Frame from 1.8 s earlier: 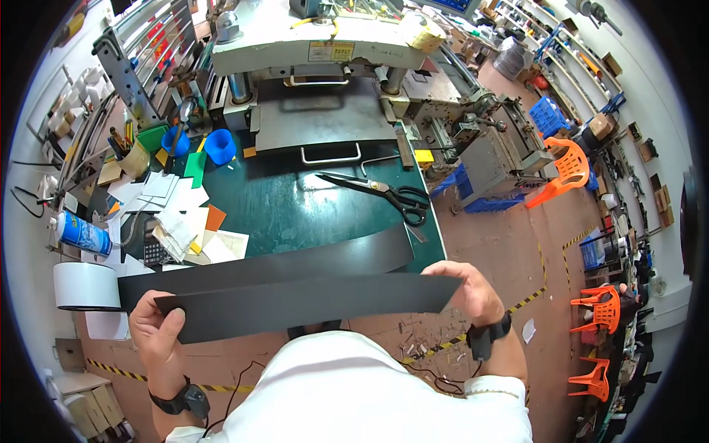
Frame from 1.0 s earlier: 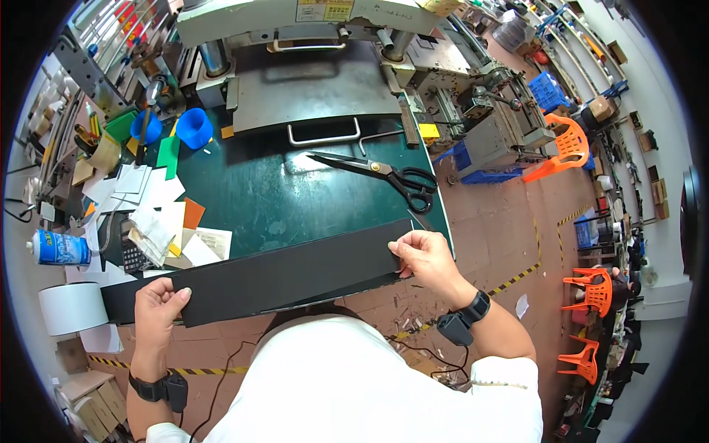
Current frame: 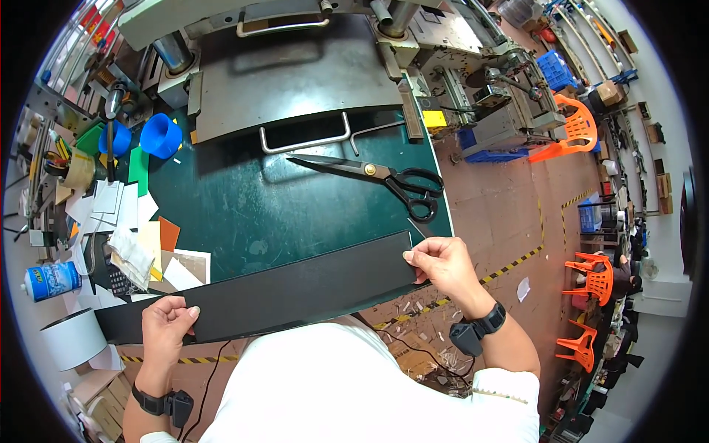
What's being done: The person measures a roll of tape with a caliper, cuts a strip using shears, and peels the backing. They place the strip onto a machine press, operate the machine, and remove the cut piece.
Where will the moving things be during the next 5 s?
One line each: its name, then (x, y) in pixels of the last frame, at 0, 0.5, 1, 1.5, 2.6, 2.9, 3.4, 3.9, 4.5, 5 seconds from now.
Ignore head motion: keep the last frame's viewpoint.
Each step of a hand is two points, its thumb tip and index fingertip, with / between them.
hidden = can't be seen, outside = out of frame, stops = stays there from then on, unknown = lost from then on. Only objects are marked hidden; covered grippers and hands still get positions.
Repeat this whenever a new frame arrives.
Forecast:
left hand: (196, 309)/(190, 310) (198, 308)/(192, 307) (191, 308)/(185, 306) (200, 310)/(194, 309) (208, 309)/(203, 306) (207, 309)/(202, 307) (204, 312)/(198, 311) (195, 313)/(189, 315) (210, 307)/(205, 306) (207, 310)/(191, 307)
right hand: (407, 252)/(409, 260) (411, 252)/(413, 260) (406, 253)/(407, 259) (414, 251)/(416, 259) (419, 248)/(422, 257) (419, 248)/(422, 257) (417, 251)/(420, 258) (408, 253)/(411, 260) (419, 247)/(423, 258) (420, 247)/(423, 256)

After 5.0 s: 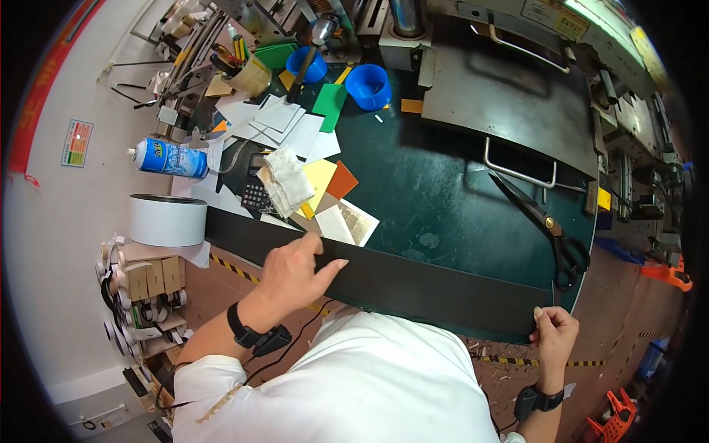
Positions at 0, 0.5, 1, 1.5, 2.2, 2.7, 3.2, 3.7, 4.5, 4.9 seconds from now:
long black sheet strip: (432, 293) (456, 296) (459, 296) (459, 284) (430, 286) (416, 287) (438, 343) (459, 313) (460, 301) (460, 279)
large black shears: (552, 226) (552, 226) (552, 226) (552, 226) (552, 226) (552, 226) (552, 226) (547, 223) (538, 368) (512, 352)
left hand: (335, 264)/(321, 255) (413, 327)/(445, 297) (409, 332)/(446, 292) (399, 309)/(432, 263) (363, 298)/(366, 238) unknown
right hand: (539, 307)/(537, 316) (537, 303)/(534, 312) (541, 305)/(549, 308) (375, 319)/(419, 261) (478, 304)/(532, 271) (510, 299)/(551, 283) (562, 312)/(552, 317) (570, 260)/(566, 258) (507, 390)/(518, 381) (476, 389)/(487, 382)

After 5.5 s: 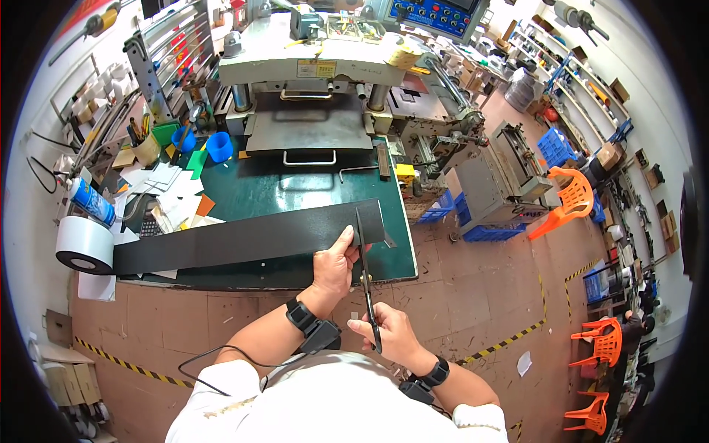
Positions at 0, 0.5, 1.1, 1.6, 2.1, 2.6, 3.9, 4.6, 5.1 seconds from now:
long black sheet strip: (282, 234) (285, 241) (215, 250) stops
large black shears: (367, 286) (365, 284) (450, 307) (383, 215) (388, 214) stops
small dark rectangular tape piece: hidden (371, 229) (409, 258) (301, 245) (238, 244) (234, 245) (304, 153) (312, 150) (316, 150)
metal press tray with handle: (308, 125) (308, 125) (308, 125) (308, 125) (308, 125) (311, 127) (306, 176) (305, 185) (305, 185)
left hand: (348, 229)/(358, 226) (349, 236)/(360, 237) (400, 261)/(402, 259) (296, 258)/(295, 255) (239, 257)/(236, 253) (236, 260)/(233, 250) (300, 173)/(297, 156) (311, 168)/(313, 146) (314, 171)/(315, 143)
right hand: (351, 322)/(366, 327) (351, 320)/(364, 323) (436, 341)/(443, 341) (404, 243)/(407, 226) (322, 175)/(326, 164) (297, 171)/(309, 170) (332, 216)/(331, 206) (345, 181)/(343, 167) (344, 182)/(344, 171)

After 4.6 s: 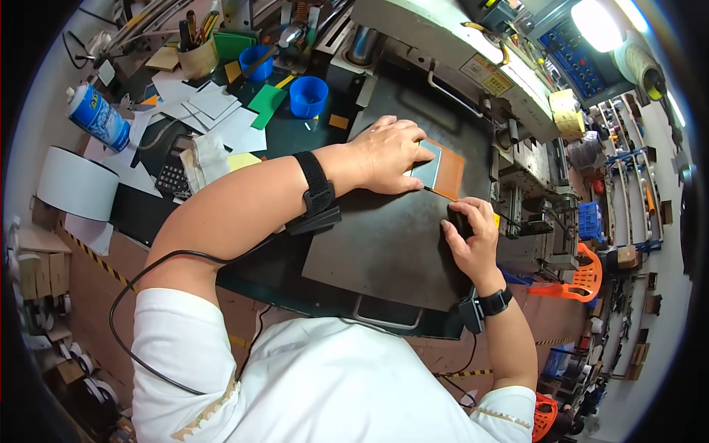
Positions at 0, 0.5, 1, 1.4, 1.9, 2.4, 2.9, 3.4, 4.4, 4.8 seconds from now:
metal press tray with handle: (397, 216) (397, 216) (397, 216) (397, 216) (397, 216) (411, 206) (426, 144) (428, 108) (432, 110) (441, 118)
left hand: (416, 187)/(427, 158) (418, 191)/(431, 157) (414, 193)/(427, 157) (418, 190)/(429, 151) (402, 269)/(402, 243) (394, 318)/(397, 288) (419, 206)/(419, 193) (430, 129)/(430, 127) (438, 113)/(436, 114) (428, 118)/(431, 116)
right hand: (448, 224)/(454, 208) (446, 225)/(452, 212) (441, 226)/(449, 215) (444, 226)/(451, 214) (403, 296)/(408, 287) (366, 295)/(369, 297) (391, 205)/(391, 208) (407, 134)/(409, 142) (426, 131)/(428, 133) (497, 267)/(495, 270)

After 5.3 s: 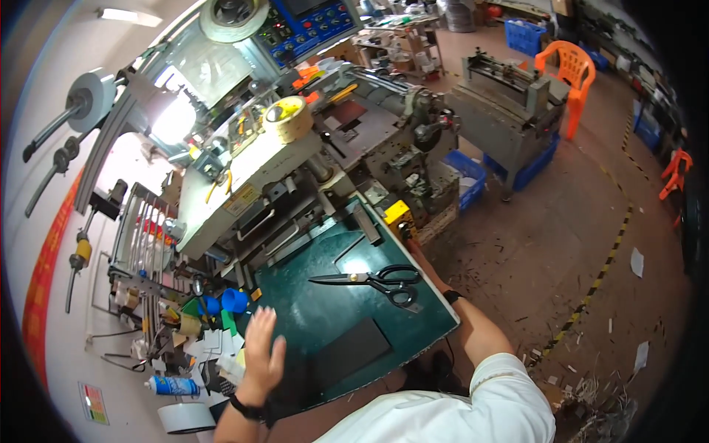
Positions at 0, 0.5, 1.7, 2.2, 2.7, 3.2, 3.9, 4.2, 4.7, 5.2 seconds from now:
small dark rectangular tape piece: (292, 267) (292, 267) (292, 267) (292, 267) (292, 267) (292, 267) (288, 260) (291, 351) (277, 362) (283, 335)
metal press tray with handle: (277, 227) (277, 227) (270, 199) (271, 201) (280, 215) (297, 282) (313, 286) stops
left hand: (280, 341)/(272, 315) (271, 392)/(253, 381) (269, 386)/(247, 382) (267, 389)/(255, 386) (271, 377)/(255, 375) (275, 386)/(256, 382) (271, 398)/(258, 388) (302, 382)/(312, 377) (296, 372)/(304, 376) (287, 346)/(291, 352)
right hand: (415, 257)/(411, 242) (426, 248)/(417, 240) (286, 213)/(295, 197) (284, 212)/(295, 197) (306, 226)/(314, 217) (331, 339)/(348, 330) (307, 287)/(297, 255) (327, 372)/(301, 343) (310, 376)/(290, 358) (424, 290)/(423, 276)

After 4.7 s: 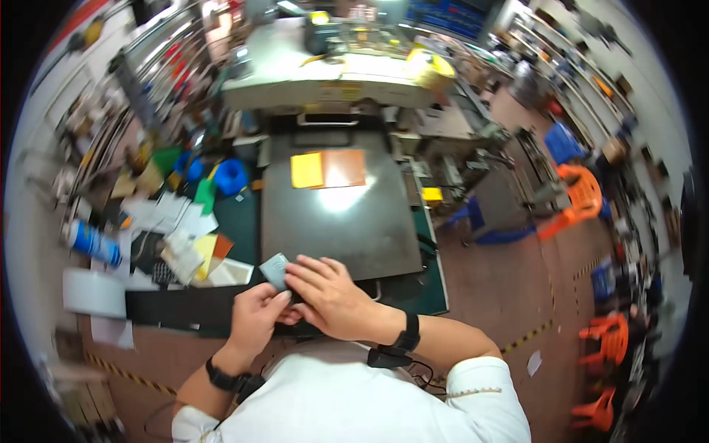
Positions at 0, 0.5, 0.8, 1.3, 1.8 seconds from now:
small dark rectangular tape piece: (277, 271) (302, 244) (300, 237) (275, 235) (281, 235)
left hand: (286, 292)/(290, 300) (292, 258)/(291, 266) (289, 250)/(286, 257) (266, 248)/(262, 257) (272, 247)/(272, 255)
right hand: (303, 303)/(293, 273) (446, 270)/(452, 258) (443, 269)/(450, 254) (407, 264)/(411, 241) (514, 170)/(515, 159)

